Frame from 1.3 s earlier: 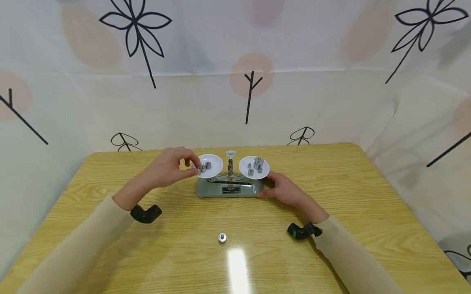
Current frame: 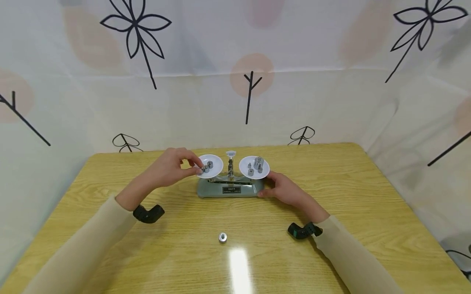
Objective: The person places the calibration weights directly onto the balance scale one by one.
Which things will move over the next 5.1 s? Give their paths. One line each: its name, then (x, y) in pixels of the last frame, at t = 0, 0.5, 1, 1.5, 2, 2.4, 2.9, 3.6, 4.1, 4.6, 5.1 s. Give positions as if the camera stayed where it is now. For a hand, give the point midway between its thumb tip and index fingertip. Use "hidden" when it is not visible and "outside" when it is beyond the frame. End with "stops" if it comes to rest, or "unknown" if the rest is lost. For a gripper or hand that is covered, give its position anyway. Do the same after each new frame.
left hand: (207, 171) (204, 170) (206, 177) (212, 185) (219, 198) (226, 212) (232, 235) (231, 247) (231, 245) (233, 245) (233, 242)

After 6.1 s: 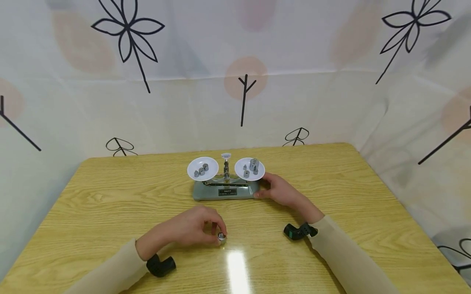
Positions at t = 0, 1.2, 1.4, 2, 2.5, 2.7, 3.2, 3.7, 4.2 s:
larger silver calibration weight: (222, 237) (216, 217) (213, 214) (195, 188) (188, 173) (189, 173) (193, 172) (195, 172) (197, 171)
left hand: (229, 242) (224, 222) (222, 217) (204, 193) (196, 178) (197, 177) (201, 175) (203, 176) (205, 175)

